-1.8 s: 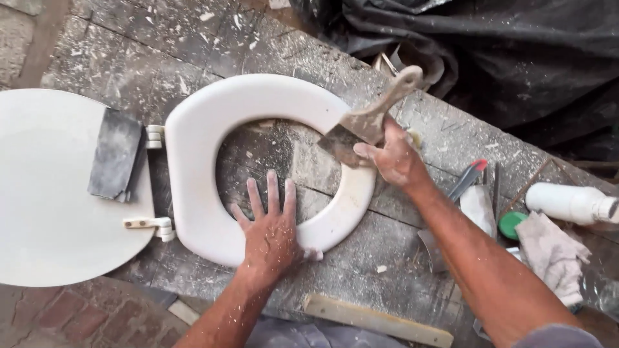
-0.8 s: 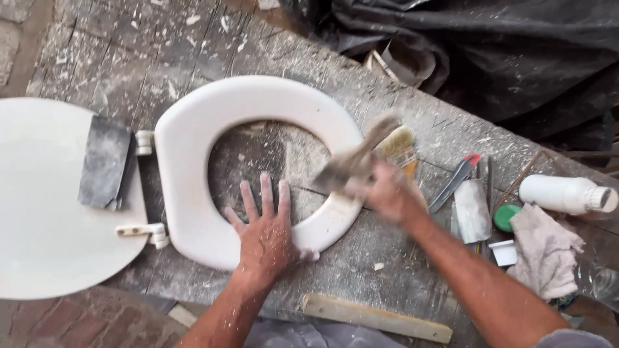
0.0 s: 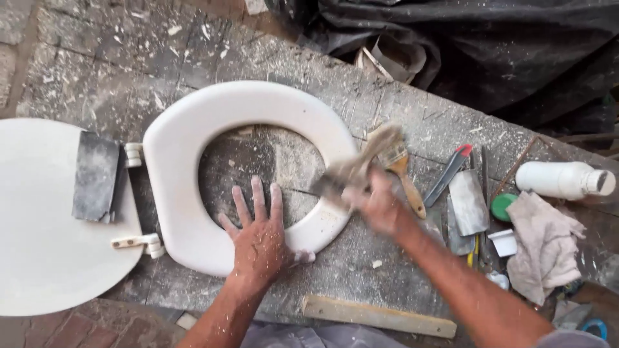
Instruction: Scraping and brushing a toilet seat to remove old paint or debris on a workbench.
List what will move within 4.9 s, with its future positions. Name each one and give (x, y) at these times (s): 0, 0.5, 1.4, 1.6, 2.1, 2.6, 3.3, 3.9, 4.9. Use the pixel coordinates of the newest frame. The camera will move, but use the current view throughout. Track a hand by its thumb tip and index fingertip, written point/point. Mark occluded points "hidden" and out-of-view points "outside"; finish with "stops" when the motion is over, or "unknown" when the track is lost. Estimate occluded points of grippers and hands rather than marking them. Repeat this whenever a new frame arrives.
wide metal scraper with wooden handle: (353, 169) (377, 150) (386, 153) (367, 218) (371, 107) (366, 114) (374, 160) (355, 165) (376, 171)
left hand: (307, 261)/(276, 188) (308, 260)/(274, 187) (310, 262)/(274, 186) (312, 262)/(275, 186) (313, 261)/(275, 187) (310, 262)/(275, 187) (314, 266)/(274, 191) (266, 279)/(230, 208) (270, 279)/(231, 208)
right hand: (329, 189)/(344, 164) (355, 173)/(373, 159) (369, 171)/(382, 151) (351, 230)/(354, 214) (350, 126)/(357, 101) (343, 134)/(357, 112) (355, 181)/(362, 161) (332, 187)/(343, 187) (357, 199)/(368, 187)

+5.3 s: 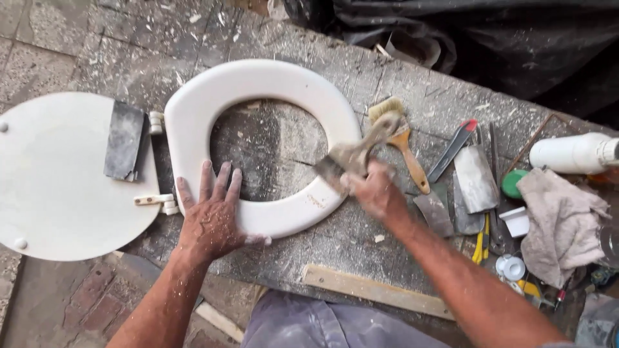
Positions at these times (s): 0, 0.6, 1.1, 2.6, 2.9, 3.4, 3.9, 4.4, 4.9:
wide metal scraper with wooden handle: (354, 158) (356, 162) (371, 162) (385, 178) (268, 266) (405, 260) (362, 183) (339, 201) (343, 210)
left hand: (270, 241)/(238, 173) (271, 241)/(237, 173) (271, 242)/(237, 174) (269, 244)/(237, 176) (224, 182)/(211, 142) (277, 280)/(296, 229) (202, 232)/(205, 197) stops
right hand: (338, 173)/(351, 173) (328, 179)/(342, 180) (365, 187)/(371, 176) (353, 191)/(365, 200) (264, 280)/(261, 277) (378, 269)/(384, 280) (339, 193)/(341, 206) (321, 202)/(326, 216) (332, 213)/(327, 230)

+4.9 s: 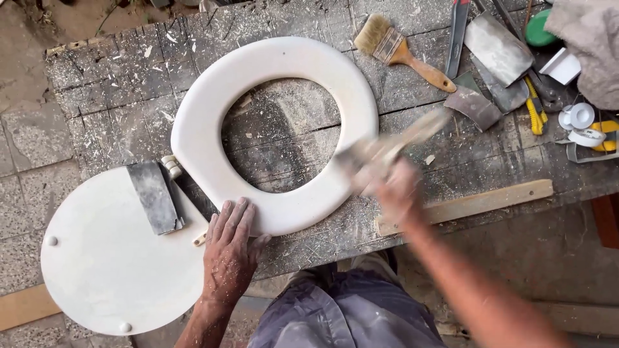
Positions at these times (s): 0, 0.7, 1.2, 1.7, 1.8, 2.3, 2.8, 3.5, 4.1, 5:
wide metal scraper with wooden handle: (384, 150) (374, 178) (399, 168) (385, 188) (359, 201) (425, 117) (375, 123) (369, 128) (331, 151) (329, 153)
left hand: (269, 235)/(252, 206) (268, 235)/(251, 205) (267, 235)/(251, 206) (269, 235)/(253, 205) (269, 236)/(253, 204) (365, 247)/(347, 192) (266, 239)/(244, 204) (264, 239)/(228, 194) stops
right hand: (375, 158)/(378, 177) (355, 193)/(358, 204) (380, 178)/(391, 186) (368, 210)/(362, 215) (346, 211)/(338, 207) (397, 136)/(408, 133) (359, 134)/(371, 154) (340, 170)/(348, 162) (345, 157)/(358, 151) (319, 178)/(334, 174)

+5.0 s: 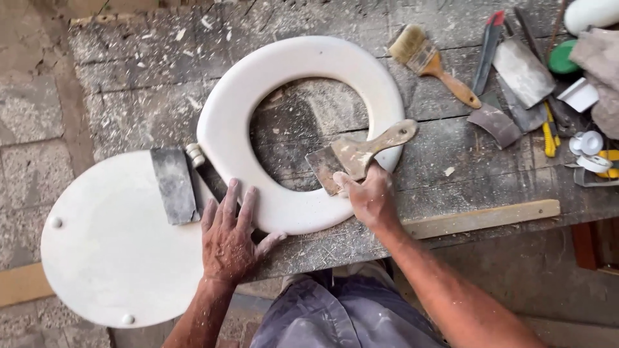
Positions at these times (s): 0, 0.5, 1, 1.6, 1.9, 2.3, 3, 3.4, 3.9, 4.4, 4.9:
wide metal scraper with wooden handle: (356, 156) (401, 134) (381, 144) (413, 131) (356, 169) (369, 160) (357, 194) (512, 182) (446, 151) (397, 174) (413, 164)
left hand: (285, 237)/(253, 189) (284, 237)/(253, 189) (283, 236)/(251, 191) (285, 235)/(251, 190) (286, 237)/(254, 189) (285, 237)/(253, 189) (285, 235)/(252, 189) (399, 236)/(374, 181) (363, 246)/(334, 203) (319, 230)/(290, 196) (313, 234)/(285, 194)
right hand: (344, 180)/(358, 177) (378, 159)/(385, 159) (365, 166)/(373, 173) (394, 143)/(402, 165) (348, 180)/(357, 185) (358, 181)/(360, 180) (352, 210)/(357, 217) (501, 189)/(509, 164) (429, 153)/(432, 127) (386, 185)/(373, 165) (403, 168)/(397, 147)

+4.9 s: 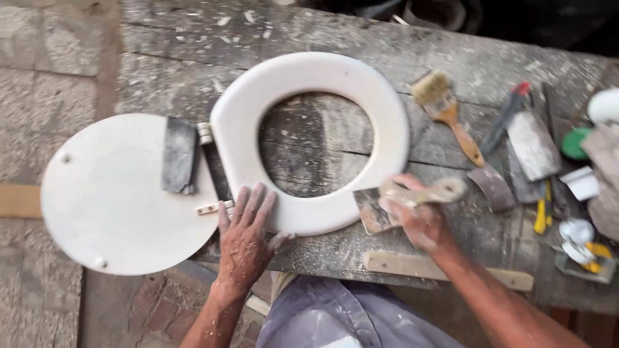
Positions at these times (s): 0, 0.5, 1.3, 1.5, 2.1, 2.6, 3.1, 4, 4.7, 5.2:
wide metal scraper with wooden handle: (399, 201) (362, 211) (390, 205) (365, 212) (362, 210) (368, 213) (356, 217) (389, 205) (412, 178) (415, 170)
right hand: (389, 202)/(390, 181) (348, 214)/(347, 193) (374, 205)/(377, 183) (359, 213)/(360, 192) (347, 209)/(347, 186) (354, 214)/(358, 190) (343, 215)/(345, 194) (376, 207)/(389, 179) (389, 176)/(397, 162) (398, 162)/(406, 153)

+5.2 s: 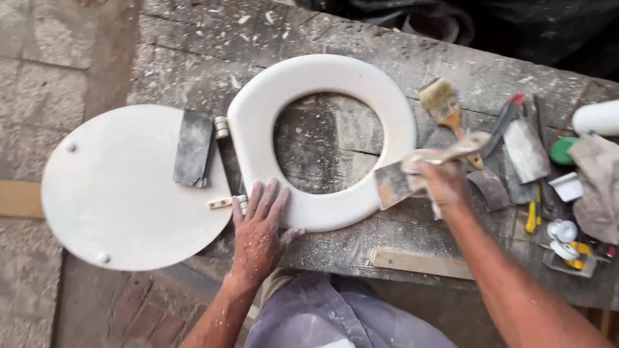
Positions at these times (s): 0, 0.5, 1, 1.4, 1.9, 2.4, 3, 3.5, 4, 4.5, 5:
wide metal scraper with wooden handle: (424, 168) (448, 178) (416, 197) (404, 181) (358, 205) (375, 200) (417, 194) (389, 216) (341, 217) (370, 199) (380, 184)
left hand: (300, 232)/(287, 188) (341, 244)/(326, 189) (329, 249)/(321, 201) (298, 230)/(289, 191) (290, 231)/(278, 185) (285, 231)/(278, 186) (270, 226)/(272, 185) stops
right hand: (408, 160)/(415, 152) (435, 173)/(437, 153) (403, 197)/(401, 177) (393, 180)/(392, 166) (346, 202)/(352, 188) (360, 196)/(364, 174) (411, 186)/(419, 170) (376, 207)/(384, 187) (334, 219)/(330, 212) (371, 212)/(351, 190) (375, 186)/(366, 177)

